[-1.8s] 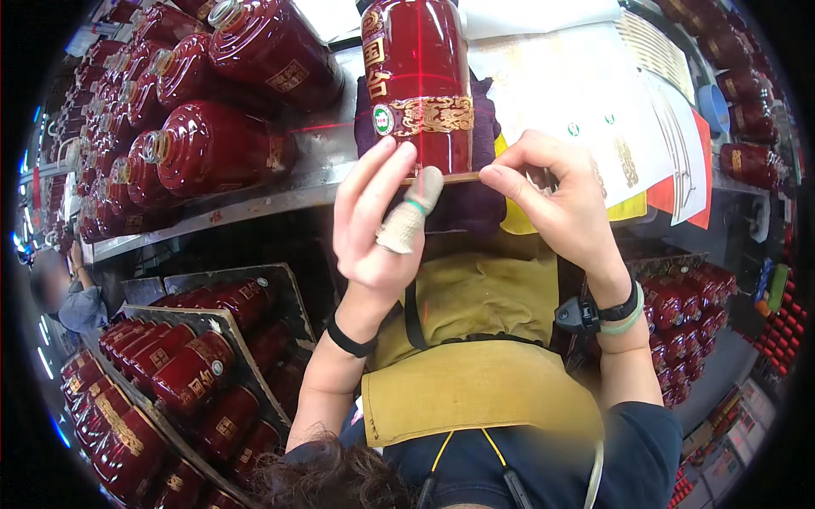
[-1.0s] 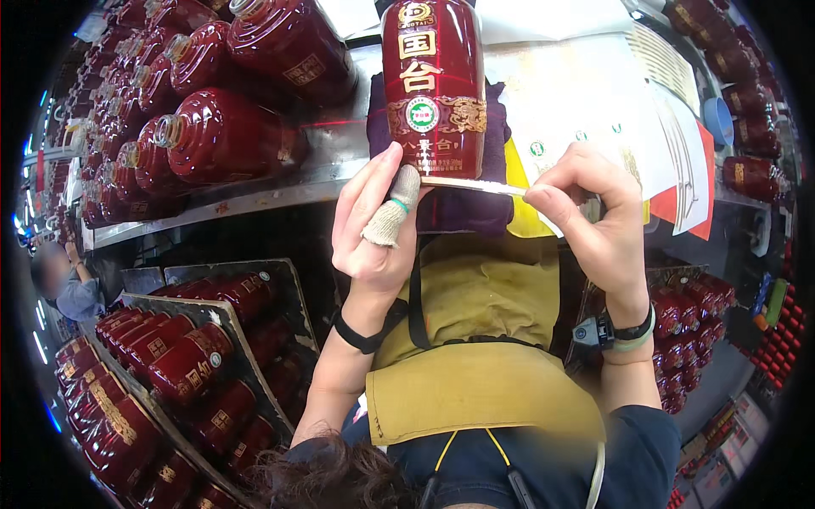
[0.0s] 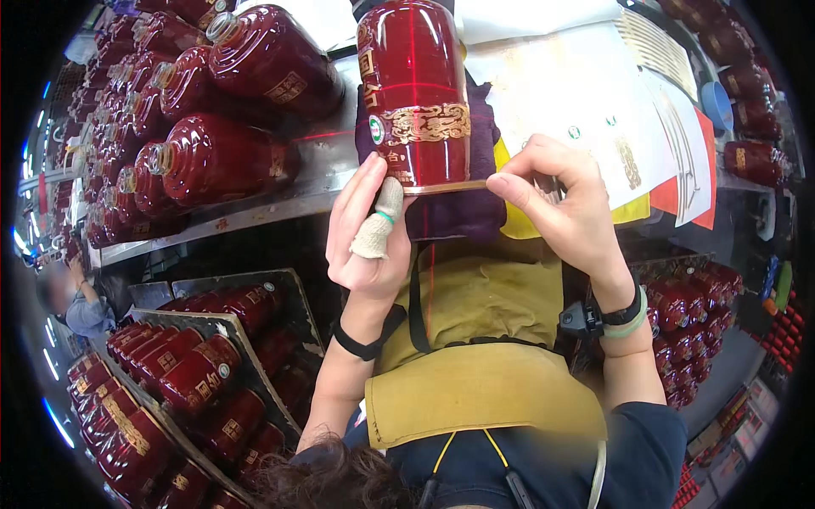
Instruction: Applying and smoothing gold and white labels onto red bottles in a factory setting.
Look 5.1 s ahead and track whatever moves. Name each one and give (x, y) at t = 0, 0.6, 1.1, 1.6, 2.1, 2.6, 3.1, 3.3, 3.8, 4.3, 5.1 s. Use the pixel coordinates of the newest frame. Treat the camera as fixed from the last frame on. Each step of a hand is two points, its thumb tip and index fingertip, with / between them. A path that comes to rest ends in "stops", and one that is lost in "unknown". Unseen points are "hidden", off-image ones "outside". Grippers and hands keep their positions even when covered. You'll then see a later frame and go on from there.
thin gold label strip: (443, 187) (442, 187) (451, 184) (443, 186) (440, 187) (436, 188) (443, 186) (441, 187) (446, 184) (425, 186) (427, 183)
dark green scraper card: (548, 186) (535, 183) (535, 182) (531, 183) (531, 181) (524, 178) (527, 182) (534, 170) (519, 178) (503, 196) (519, 183)
left hand: (401, 186)/(382, 164) (409, 184)/(390, 164) (421, 188)/(402, 167) (404, 189)/(373, 172) (395, 189)/(375, 167) (402, 187)/(378, 163) (411, 182)/(399, 165) (402, 185)/(390, 166) (419, 189)/(392, 166) (419, 183)/(414, 152) (417, 178)/(370, 135)
right hand: (492, 185)/(505, 183) (482, 184)/(493, 181) (482, 183)/(493, 181) (476, 183)/(490, 182) (477, 182)/(488, 180) (467, 180)/(482, 176) (467, 180)/(482, 178) (479, 167)/(493, 166) (473, 160)/(479, 165) (498, 154)/(492, 153) (526, 154)/(521, 137)

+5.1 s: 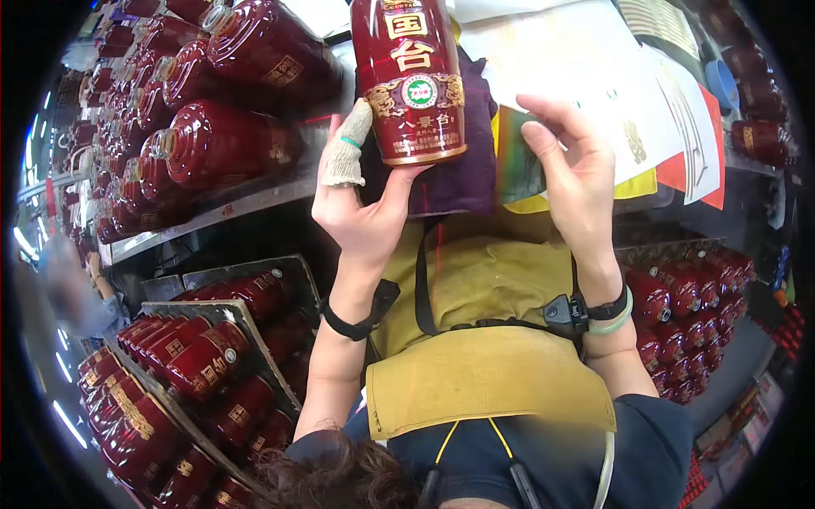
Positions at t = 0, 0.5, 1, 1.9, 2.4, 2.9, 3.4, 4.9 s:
red bottle with gold lettering: (410, 74) (411, 71) (411, 72) (410, 72) (410, 68) (410, 73) (413, 66) (471, 174)
thin gold label strip: (427, 158) (422, 159) (424, 158) (426, 157) (425, 156) (420, 158) (424, 153) (434, 266)
dark green scraper card: (520, 155) (477, 177) (482, 172) (500, 161) (505, 158) (494, 126) (499, 118) (643, 74)
left hand: (417, 154)/(368, 112) (420, 152)/(369, 104) (419, 155)/(370, 95) (412, 153)/(367, 95) (418, 148)/(371, 87) (422, 147)/(378, 91) (422, 148)/(380, 91) (470, 87)/(460, 67)
right hand: (526, 126)/(520, 109) (479, 139)/(479, 129) (489, 135)/(486, 128) (502, 128)/(500, 119) (508, 121)/(506, 116) (439, 137)/(468, 111) (445, 122)/(471, 116) (603, 83)/(619, 64)

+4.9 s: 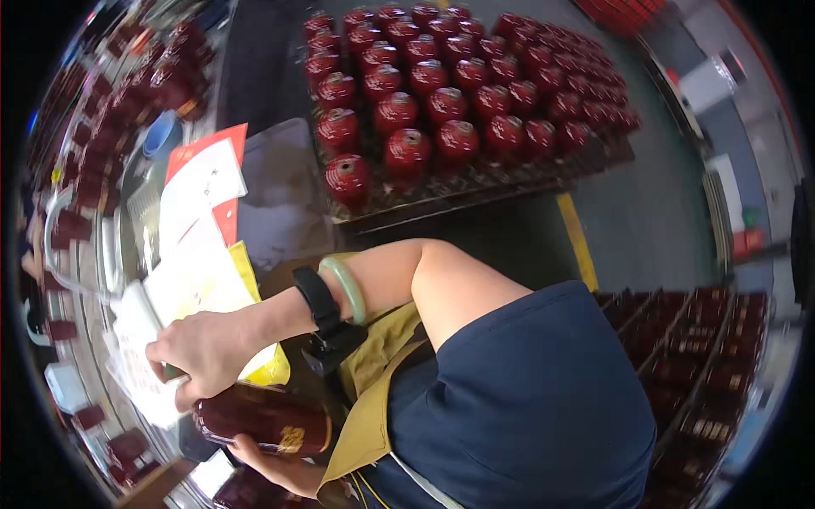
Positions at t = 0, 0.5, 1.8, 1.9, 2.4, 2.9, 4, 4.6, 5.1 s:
red bottle with gold lettering: (265, 421) (504, 208) hidden hidden hidden hidden hidden hidden hidden
thin gold label strip: (327, 430) (479, 262) hidden hidden hidden hidden hidden hidden hidden
red bottle with gold lettering: (178, 89) (178, 89) (178, 89) (178, 89) (197, 88) (159, 135) (247, 421) (249, 426) (252, 429)
left hand: (224, 430)/(224, 410) (294, 314)/(232, 264) (317, 301)/(276, 277) (293, 332)/(255, 316) (253, 411)/(228, 409) (257, 387)/(213, 389) (283, 421)/(245, 457) (284, 429)/(242, 459) (287, 431)/(246, 461)
right hand: (188, 408)/(176, 378) (519, 166)/(523, 170) (464, 55)/(468, 45) (315, 69)/(317, 54) (172, 66)/(180, 49) (135, 114)/(137, 103) (184, 423)/(190, 417) (186, 180)/(189, 160) (192, 193)/(190, 173)

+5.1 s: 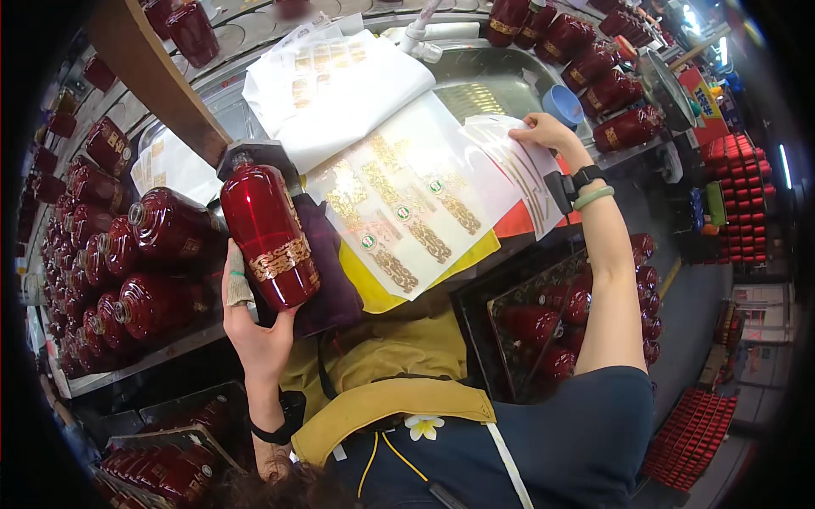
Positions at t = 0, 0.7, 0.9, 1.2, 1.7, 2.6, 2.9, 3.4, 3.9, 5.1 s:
dark green scraper card: hidden (485, 208) (388, 283) (356, 289) (358, 286) (357, 286) (355, 286) (370, 279) (387, 266) (377, 266)
red bottle with gold lettering: (269, 234) (283, 221) (282, 222) (285, 222) (285, 222) (283, 222) stops
thin gold label strip: hidden (430, 206) (330, 290) (302, 295) (305, 294) (302, 295) (306, 294) (309, 293) (316, 290) (322, 283)
left hand: (290, 297)/(237, 245) (304, 286)/(246, 239) (301, 294)/(244, 243) (286, 300)/(251, 255) unknown
right hand: (509, 136)/(522, 128) (444, 206)/(446, 207) (343, 290)/(349, 287) (319, 295)/(327, 291) (318, 288)/(334, 286) (317, 288)/(332, 286) (317, 288)/(332, 286) (328, 286)/(339, 281) (345, 282)/(360, 274) (338, 279)/(351, 271)

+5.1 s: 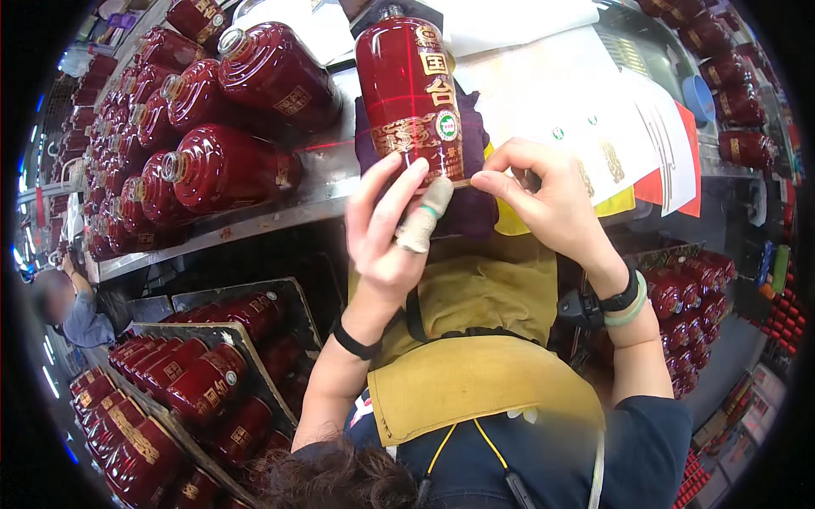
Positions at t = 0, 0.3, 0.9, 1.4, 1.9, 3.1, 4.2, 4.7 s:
dark green scraper card: (527, 181) (522, 184) (518, 181) (518, 183) (515, 184) (515, 184) (510, 183) (510, 177)
thin gold label strip: (456, 183) (440, 190) (435, 189) (444, 187) (442, 188) (438, 190) (429, 190) (436, 188)
left hand: (423, 189)/(431, 186) (404, 191)/(395, 178) (405, 190)/(391, 172) (418, 186)/(413, 169) (409, 193)/(411, 179) (401, 194)/(388, 174) (398, 191)/(388, 170) (407, 191)/(401, 173)
right hand: (479, 182)/(492, 179) (471, 186)/(485, 185) (468, 182)/(479, 180) (472, 185)/(482, 182) (468, 186)/(478, 183) (469, 185)/(476, 182) (457, 184)/(470, 180) (459, 179)/(474, 178)

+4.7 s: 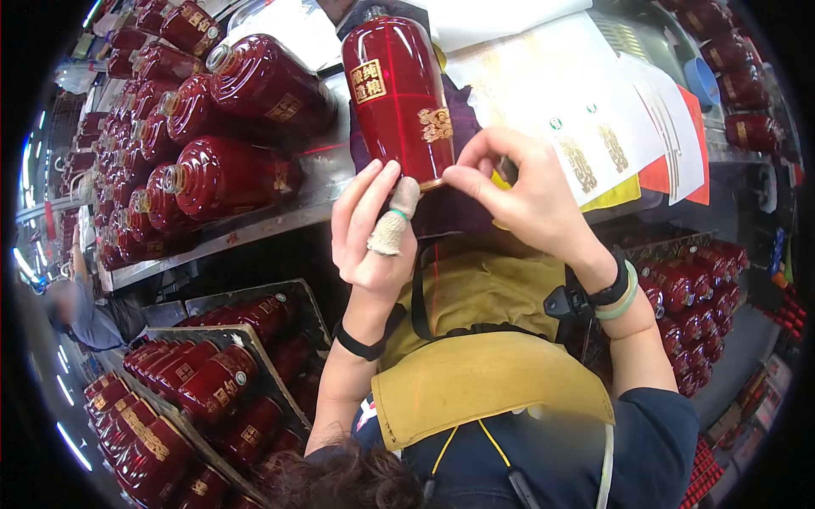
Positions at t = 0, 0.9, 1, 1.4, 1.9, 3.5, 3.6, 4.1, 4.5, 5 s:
dark green scraper card: (506, 169) (499, 165) (491, 180) (491, 186) (469, 199) (462, 204) (477, 199) (469, 204) (478, 181) (520, 118)
thin gold label strip: (430, 185) (436, 182) (442, 179) (433, 184) (414, 186) (406, 188) (416, 184) (412, 185) (418, 183) (419, 182)
left hand: (402, 189)/(394, 171) (399, 191)/(385, 170) (408, 191)/(392, 167) (413, 202)/(397, 163) (402, 184)/(369, 144) (399, 182)/(366, 137) (402, 184)/(357, 139) (396, 181)/(358, 137) (397, 186)/(362, 137) (334, 76)/(372, 72)
right hand: (453, 174)/(469, 172) (447, 161)/(452, 160) (478, 148)/(467, 144) (495, 161)/(495, 142) (466, 172)/(471, 160) (465, 171)/(467, 163) (476, 170)/(480, 164) (472, 169)/(475, 160) (478, 150)/(484, 142) (534, 89)/(516, 77)

